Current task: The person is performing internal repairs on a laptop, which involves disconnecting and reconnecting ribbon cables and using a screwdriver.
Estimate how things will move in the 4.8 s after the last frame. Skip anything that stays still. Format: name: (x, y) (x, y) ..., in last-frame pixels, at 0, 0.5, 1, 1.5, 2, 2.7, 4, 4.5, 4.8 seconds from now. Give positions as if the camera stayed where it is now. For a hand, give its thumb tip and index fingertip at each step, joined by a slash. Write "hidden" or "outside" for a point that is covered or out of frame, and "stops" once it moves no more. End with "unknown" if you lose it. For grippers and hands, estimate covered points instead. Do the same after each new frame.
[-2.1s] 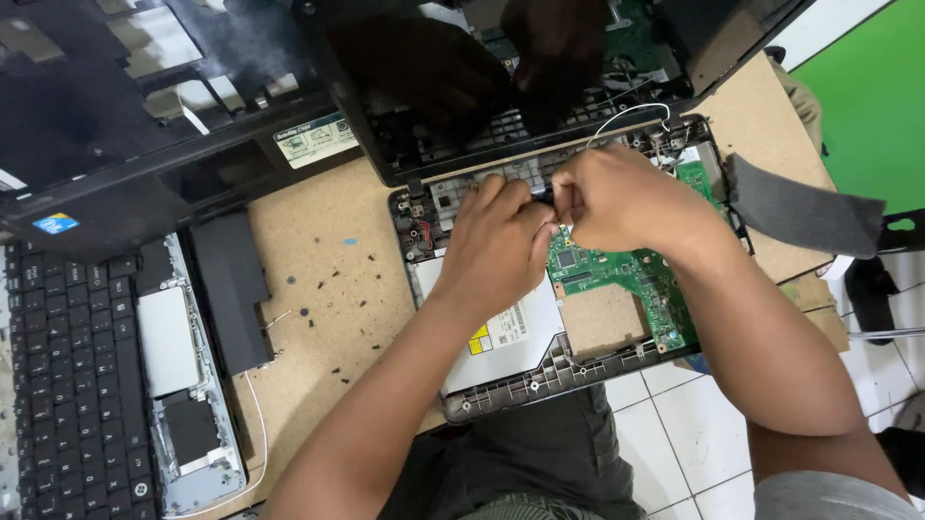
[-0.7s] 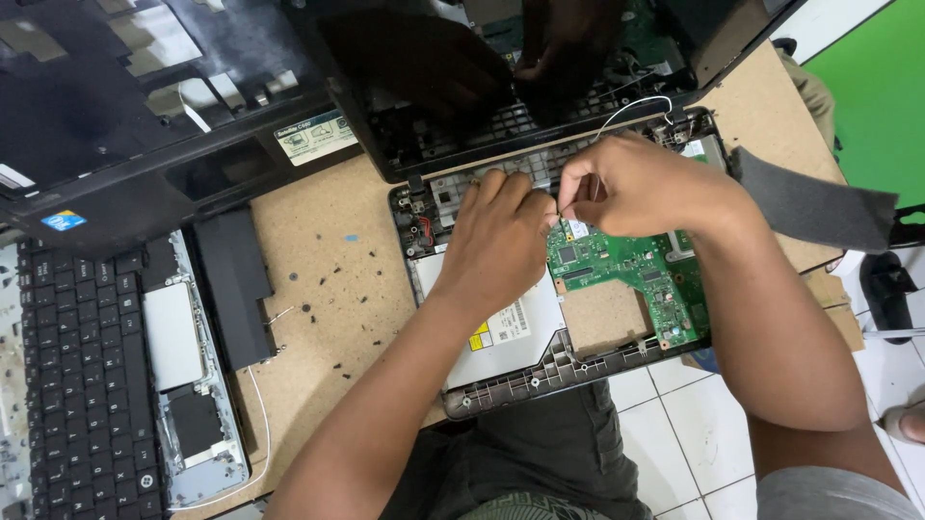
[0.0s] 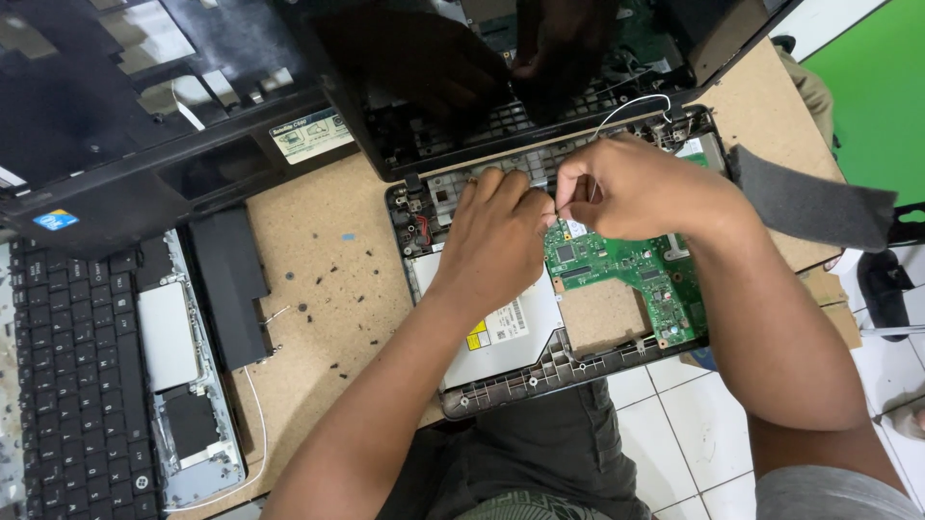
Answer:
thin white antenna wire: (613, 113) (610, 115) (611, 116) (615, 114) (614, 115) (614, 115) (610, 123) (601, 137) (600, 140)
right hand: (577, 210)/(563, 219) (590, 216)/(573, 225) (594, 226)/(572, 222) (574, 210)/(570, 220) (576, 211)/(569, 221) (576, 212)/(562, 218) (587, 216)/(564, 218) (588, 211)/(570, 213) (584, 221)/(570, 219)

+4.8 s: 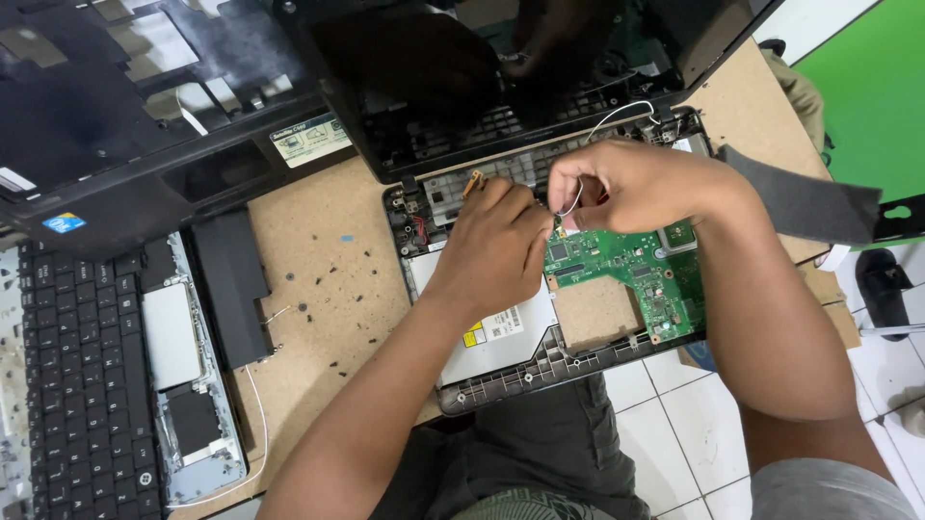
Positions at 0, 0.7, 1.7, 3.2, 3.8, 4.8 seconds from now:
thin white antenna wire: (590, 142) (587, 145) (582, 149) (587, 141) (580, 174) (575, 196)
left hand: (547, 226)/(543, 234) (543, 230)/(544, 233) (542, 230)/(538, 235) (548, 236)/(549, 232) (540, 228)/(549, 221) (539, 221)/(543, 214)

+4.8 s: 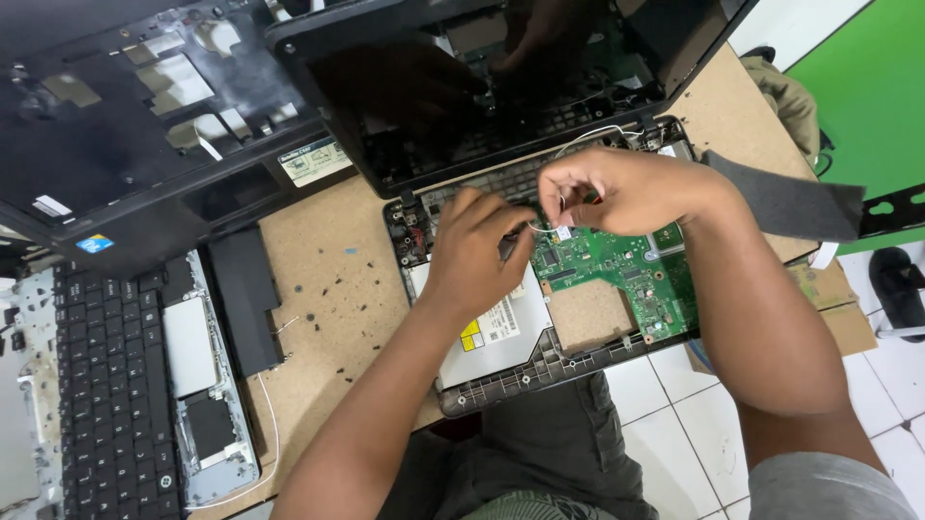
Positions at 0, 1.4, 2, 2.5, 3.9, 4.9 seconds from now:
thin white antenna wire: (561, 202) (533, 213) (579, 226) (569, 246) (566, 253) (565, 255)
left hand: (529, 228)/(533, 220) (514, 199)/(515, 186) (537, 241)/(550, 245) (547, 245)/(547, 249) stops
right hand: (564, 220)/(549, 228) (540, 190)/(534, 195) (557, 145)/(540, 163) (566, 225)/(556, 215) (563, 233)/(552, 223) (564, 230)/(550, 222)

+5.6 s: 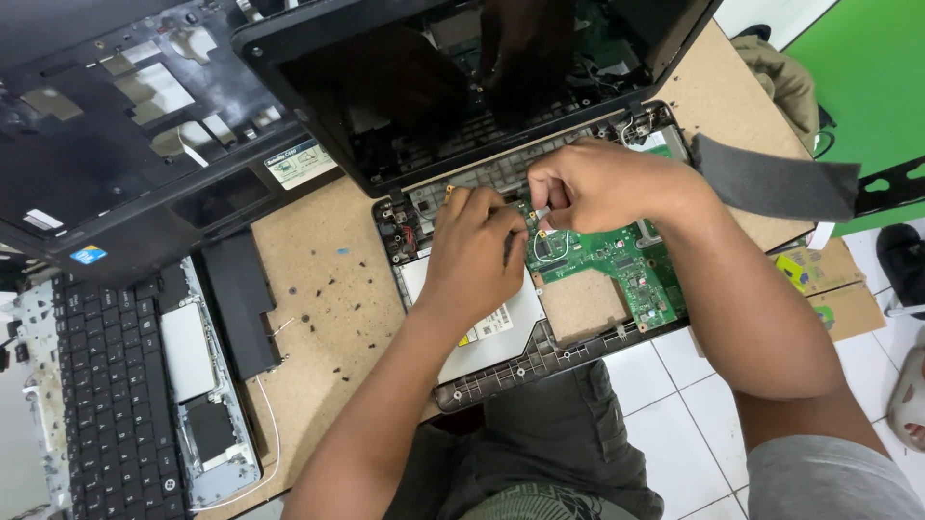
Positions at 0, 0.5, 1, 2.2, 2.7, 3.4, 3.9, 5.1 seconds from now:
left hand: (520, 235)/(515, 237) (493, 235)/(502, 217) (480, 241)/(490, 235) (543, 251)/(524, 244) (534, 246)/(527, 248) stops

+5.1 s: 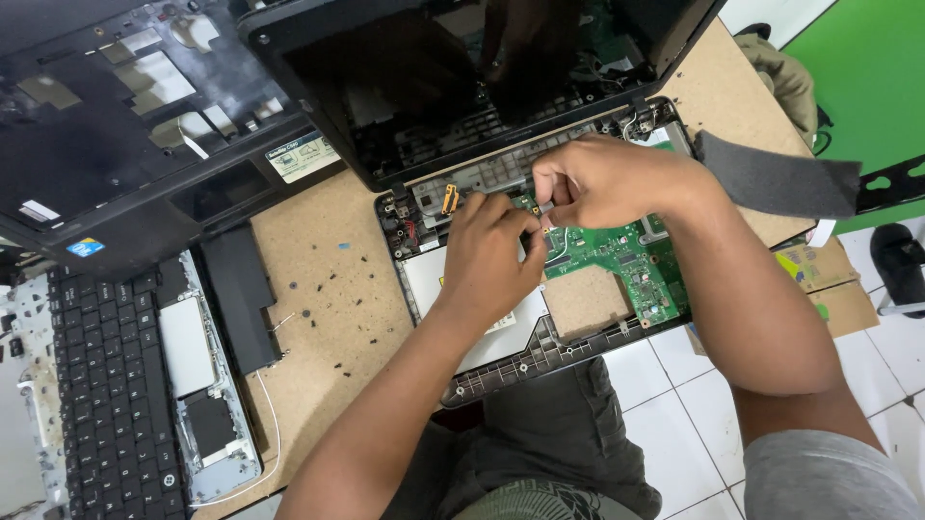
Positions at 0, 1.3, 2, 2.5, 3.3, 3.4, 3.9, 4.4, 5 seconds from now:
thin white antenna wire: (562, 250) (555, 243) (546, 238) (557, 240) stops
left hand: (535, 237)/(531, 238) (530, 228)/(540, 228) (523, 222)/(528, 230) (527, 231)/(525, 241) stops
right hand: (555, 221)/(548, 212) (556, 219)/(546, 212) (550, 222)/(546, 211) (545, 202)/(545, 209) (566, 232)/(547, 210) (566, 231)/(547, 210) (557, 229)/(548, 206) (554, 230)/(544, 205) (550, 226)/(545, 208)

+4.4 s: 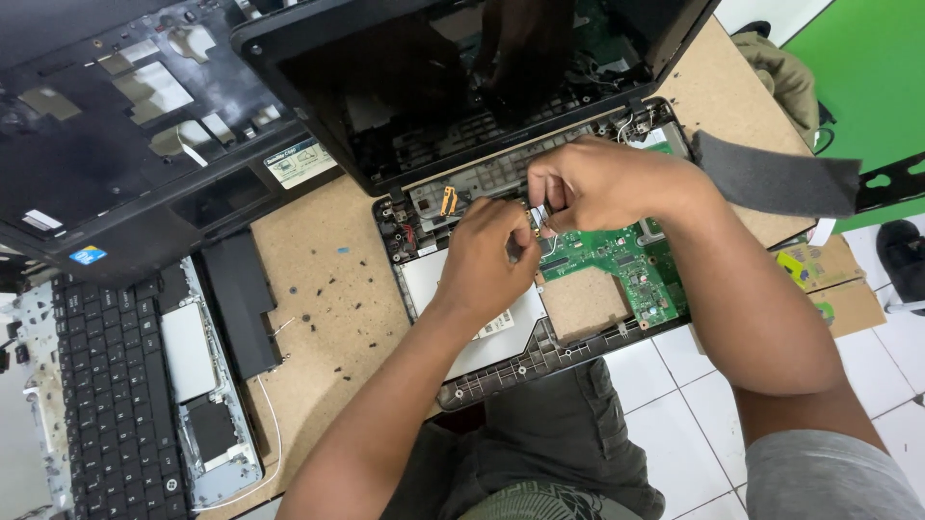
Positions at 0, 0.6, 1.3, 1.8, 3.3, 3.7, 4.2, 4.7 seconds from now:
right hand: (550, 232)/(540, 207) (546, 228)/(541, 210) (547, 223)/(540, 211) (544, 227)/(541, 211) (548, 222)/(538, 212) (543, 220)/(540, 220) (543, 225)/(539, 222) (533, 224)/(531, 224)

